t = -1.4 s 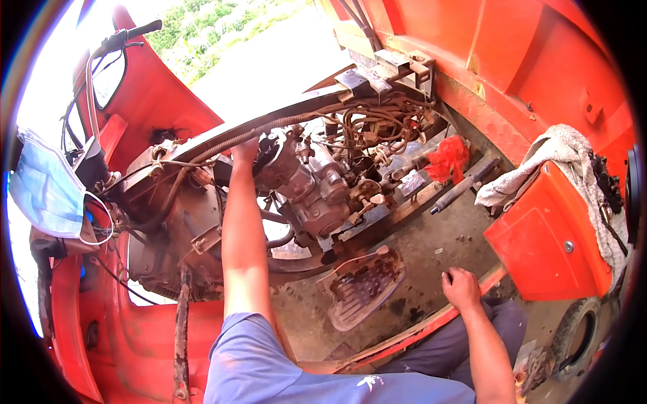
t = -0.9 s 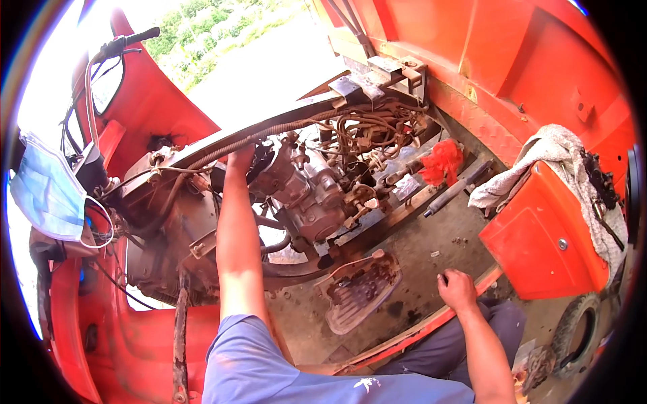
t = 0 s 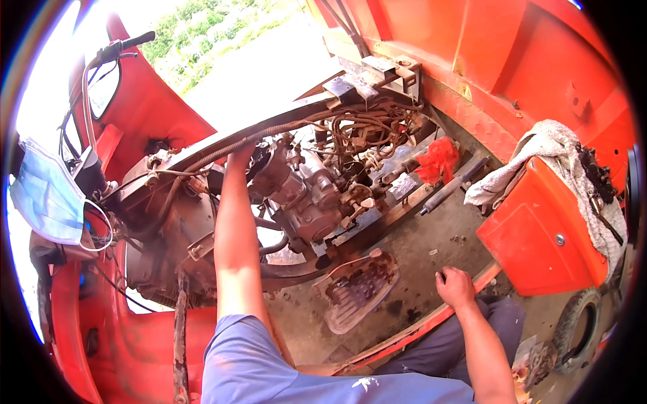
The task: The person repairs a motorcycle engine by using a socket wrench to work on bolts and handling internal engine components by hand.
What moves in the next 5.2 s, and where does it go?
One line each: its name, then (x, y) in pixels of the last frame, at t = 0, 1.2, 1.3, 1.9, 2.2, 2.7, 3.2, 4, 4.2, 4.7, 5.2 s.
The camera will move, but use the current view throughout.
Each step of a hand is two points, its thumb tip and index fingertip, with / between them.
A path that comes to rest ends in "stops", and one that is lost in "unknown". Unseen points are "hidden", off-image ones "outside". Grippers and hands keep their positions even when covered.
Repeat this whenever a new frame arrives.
left hand: (250, 137)/(250, 137) (257, 139)/(256, 137) (262, 138)/(262, 136) (261, 135)/(263, 136) (261, 135)/(263, 135) (265, 134)/(265, 136) (257, 136)/(260, 134) (247, 139)/(250, 137) (257, 135)/(258, 137) stops

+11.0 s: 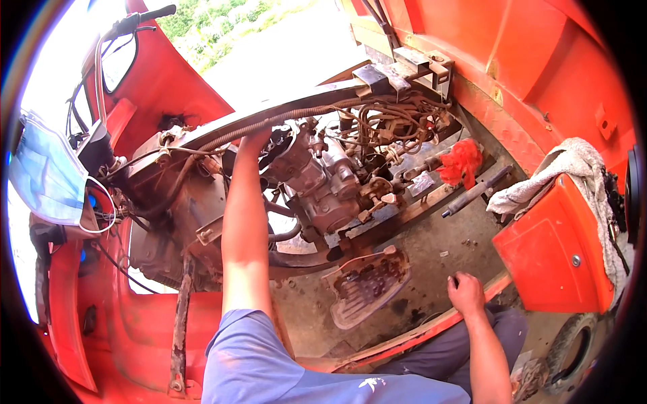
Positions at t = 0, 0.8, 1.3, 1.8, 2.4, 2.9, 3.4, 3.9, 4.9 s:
left hand: (271, 120)/(270, 120) (269, 118)/(266, 119) (279, 120)/(276, 120) (277, 116)/(275, 115) (282, 116)/(284, 116) (269, 117)/(267, 118) (278, 115)/(279, 116) (271, 122)/(271, 123) (273, 118)/(272, 117)

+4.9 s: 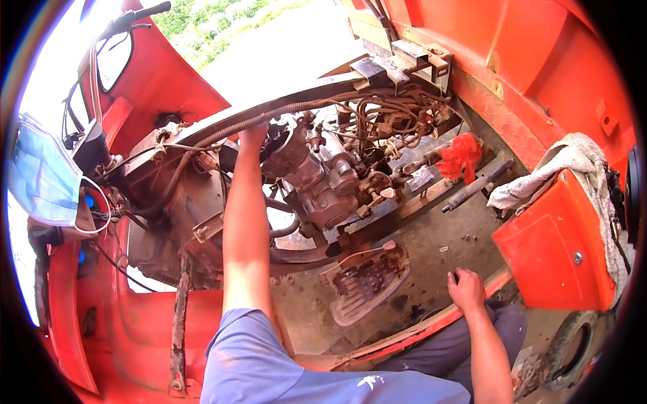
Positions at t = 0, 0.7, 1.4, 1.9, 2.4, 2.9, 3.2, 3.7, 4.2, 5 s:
left hand: (265, 115)/(264, 114) (266, 113)/(266, 113) (268, 116)/(266, 116) (264, 112)/(258, 112) (254, 131)/(255, 131) (247, 131)/(243, 132) (247, 131)/(249, 135) (253, 125)/(251, 131) (286, 152)/(286, 138) (331, 174)/(332, 159)
right hand: (451, 274)/(455, 275) (452, 274)/(456, 276) (451, 274)/(455, 276) (451, 274)/(455, 275) (454, 275)/(458, 277) (451, 275)/(456, 277) (452, 274)/(456, 276) (453, 273)/(458, 276) (443, 273)/(445, 277) (439, 272)/(442, 272)

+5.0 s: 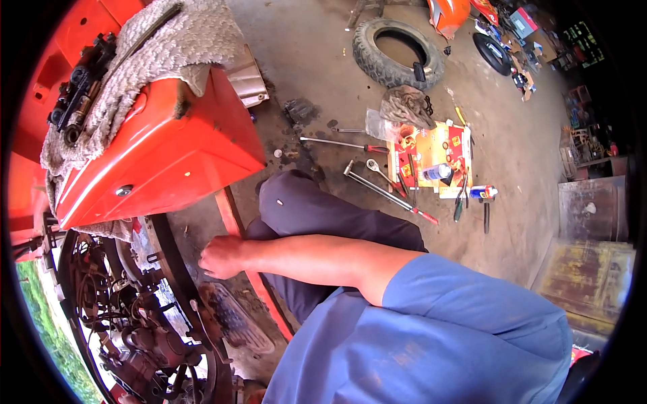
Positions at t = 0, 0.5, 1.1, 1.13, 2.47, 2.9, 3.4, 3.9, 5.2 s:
ratchet socket wrench with red handle: (387, 179) (387, 179) (387, 179) (387, 179) (387, 143) (186, 359) outside outside outside
left hand: (140, 341)/(130, 336) (140, 337)/(130, 333) (133, 333)/(123, 330) (132, 332)/(122, 328) (138, 374)/(140, 374) (165, 325)/(148, 315) (127, 401)/(129, 403) (129, 402)/(132, 401) (129, 399)/(128, 398)
right hand: (209, 274)/(212, 266) (209, 272)/(215, 267) (202, 278)/(208, 270) (201, 280)/(206, 272) (386, 151)/(385, 149) (235, 324)/(199, 306) (234, 306)/(217, 298) (236, 302)/(223, 296) outside

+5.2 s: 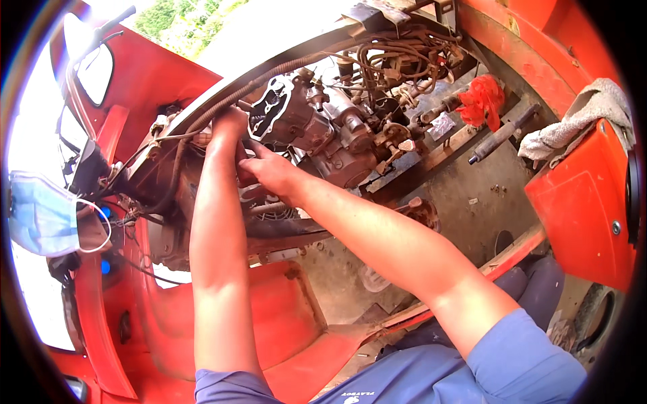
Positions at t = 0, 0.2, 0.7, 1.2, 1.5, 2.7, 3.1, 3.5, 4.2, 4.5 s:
ratchet socket wrench with red handle: (242, 147) (255, 135) (234, 143) (270, 86) (251, 141) (298, 78) (270, 107) (268, 124) (298, 78) (284, 93)
left hand: (241, 108)/(240, 105) (241, 102)/(240, 106) (221, 100)/(226, 98) (228, 92)/(238, 81) (233, 96)/(241, 90) (257, 106)/(257, 108) (259, 108)/(261, 103) (240, 102)/(250, 97) (254, 102)/(253, 98) (244, 114)/(247, 107)
right hand: (243, 157)/(244, 140) (249, 148)/(242, 134) (248, 139)/(240, 150) (283, 72)/(277, 87) (244, 158)/(251, 144) (312, 68)/(309, 73) (310, 88)/(296, 97) (284, 119)/(275, 133) (322, 63)/(307, 76) (311, 81)/(299, 88)

